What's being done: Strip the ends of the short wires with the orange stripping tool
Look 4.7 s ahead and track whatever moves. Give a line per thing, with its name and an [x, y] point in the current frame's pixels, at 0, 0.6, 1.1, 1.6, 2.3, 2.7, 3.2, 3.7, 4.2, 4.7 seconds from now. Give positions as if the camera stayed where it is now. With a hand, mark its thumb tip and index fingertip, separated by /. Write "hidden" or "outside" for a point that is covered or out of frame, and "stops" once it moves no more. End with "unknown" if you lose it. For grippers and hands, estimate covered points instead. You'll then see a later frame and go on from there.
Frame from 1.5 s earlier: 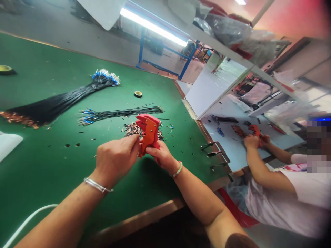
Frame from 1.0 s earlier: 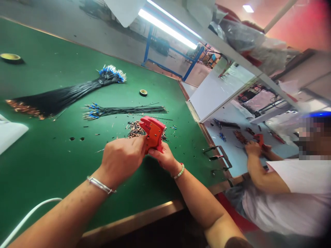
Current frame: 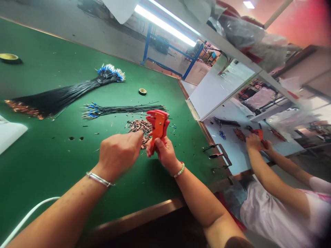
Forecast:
orange wire stripping tool: [158, 128] [161, 133] [155, 139] [157, 140] [159, 136] [159, 137] stops
short black wire: [142, 132] [133, 122] [139, 129] stops
left hand: [141, 136]/[140, 137] [129, 125]/[133, 124] [137, 131]/[138, 131] [139, 132]/[141, 132] [138, 130]/[139, 133] [136, 129]/[138, 130] [139, 132]/[141, 134] stops
right hand: [155, 138]/[151, 136] [158, 149]/[146, 137] [156, 151]/[142, 146] [157, 144]/[147, 152] [155, 143]/[153, 150] [161, 146]/[147, 147] [160, 146]/[147, 150] [157, 143]/[146, 146] [156, 147]/[147, 146] [160, 149]/[147, 147]

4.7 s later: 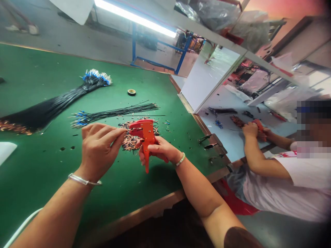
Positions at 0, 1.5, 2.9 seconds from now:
orange wire stripping tool: [146, 137] [146, 137] [133, 176]
right hand: [148, 147]/[138, 147] [142, 148]/[138, 151] [135, 174]/[134, 159]

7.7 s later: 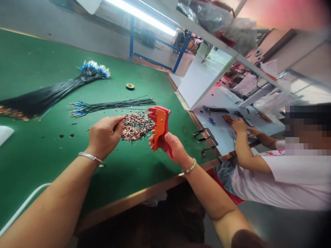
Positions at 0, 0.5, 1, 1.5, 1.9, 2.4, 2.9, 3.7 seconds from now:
orange wire stripping tool: [161, 127] [140, 119] [141, 122] [142, 122] [143, 121] [143, 121] [144, 120] [140, 122]
short black wire: [125, 118] [124, 119] [133, 124] [136, 126] stops
left hand: [124, 121]/[125, 118] [124, 121]/[126, 125] [132, 128]/[132, 134] [133, 128]/[134, 132] [134, 129]/[137, 133] [134, 129]/[138, 132] [134, 128]/[135, 134] [135, 129]/[134, 137]
right hand: [164, 134]/[153, 135] [141, 127]/[135, 127] [142, 133]/[136, 130] [143, 136]/[137, 132] [146, 132]/[136, 132] [146, 132]/[137, 132] [147, 131]/[137, 128] [143, 134]/[138, 136]

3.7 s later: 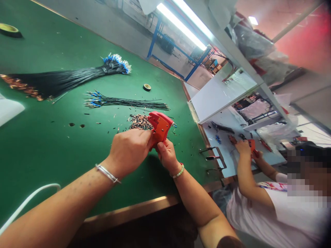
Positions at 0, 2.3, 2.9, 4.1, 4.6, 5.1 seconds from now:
orange wire stripping tool: [160, 130] [141, 168] [141, 168] [141, 168] [143, 167] [167, 133]
short black wire: [152, 132] hidden [140, 134] [137, 126] [135, 122] [136, 128]
left hand: [151, 135]/[146, 142] [130, 125]/[131, 121] [148, 137]/[140, 132] [139, 129]/[138, 134] [135, 129]/[140, 129] [137, 132]/[137, 132]

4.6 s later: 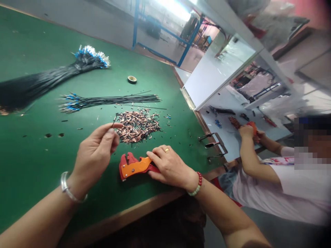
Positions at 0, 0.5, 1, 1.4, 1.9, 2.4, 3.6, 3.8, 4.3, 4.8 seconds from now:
orange wire stripping tool: [138, 167] [153, 127] [155, 129] [148, 135] [146, 139] [146, 137] [147, 133] [147, 135] [145, 138] [145, 137]
short black wire: [114, 122] [116, 128] [119, 129] [118, 130] [121, 133] [120, 133] [117, 129] [116, 129] [122, 132] [122, 132]
left hand: [116, 130]/[123, 128] [117, 133]/[119, 132] [117, 133]/[118, 130] [118, 133]/[119, 134] [121, 137]/[122, 137] [121, 135]/[122, 136] [114, 133]/[117, 132] [113, 134]/[118, 132] [119, 137]/[124, 135] [117, 138]/[122, 134]
right hand: [147, 174]/[146, 156] [155, 137]/[143, 130] [158, 143]/[141, 137] [157, 149]/[137, 150] [157, 151]/[137, 157] [154, 150]/[139, 160] [157, 143]/[136, 141] [152, 148]/[134, 142] [151, 143]/[132, 149] [149, 144]/[135, 152]

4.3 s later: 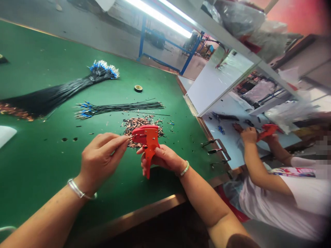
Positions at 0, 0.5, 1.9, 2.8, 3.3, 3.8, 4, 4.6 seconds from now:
orange wire stripping tool: [150, 143] [150, 143] [150, 145] [151, 144] [151, 143] [151, 143] [135, 179] [140, 178]
short black wire: [130, 137] [130, 137] [130, 136] [131, 137] [130, 139] [127, 135] [127, 134] [144, 147]
left hand: [127, 142]/[131, 140] [125, 142]/[130, 139] [126, 141]/[130, 140] [127, 143]/[133, 138] [128, 144]/[132, 141] [123, 140]/[129, 135] [122, 140]/[129, 135] [140, 153]/[143, 150]
right hand: [156, 148]/[137, 153] [154, 148]/[141, 156] [157, 151]/[142, 158] [151, 152]/[143, 157] [150, 155]/[144, 158] [152, 162]/[145, 152] [143, 182]/[137, 170] [145, 147]/[144, 151]

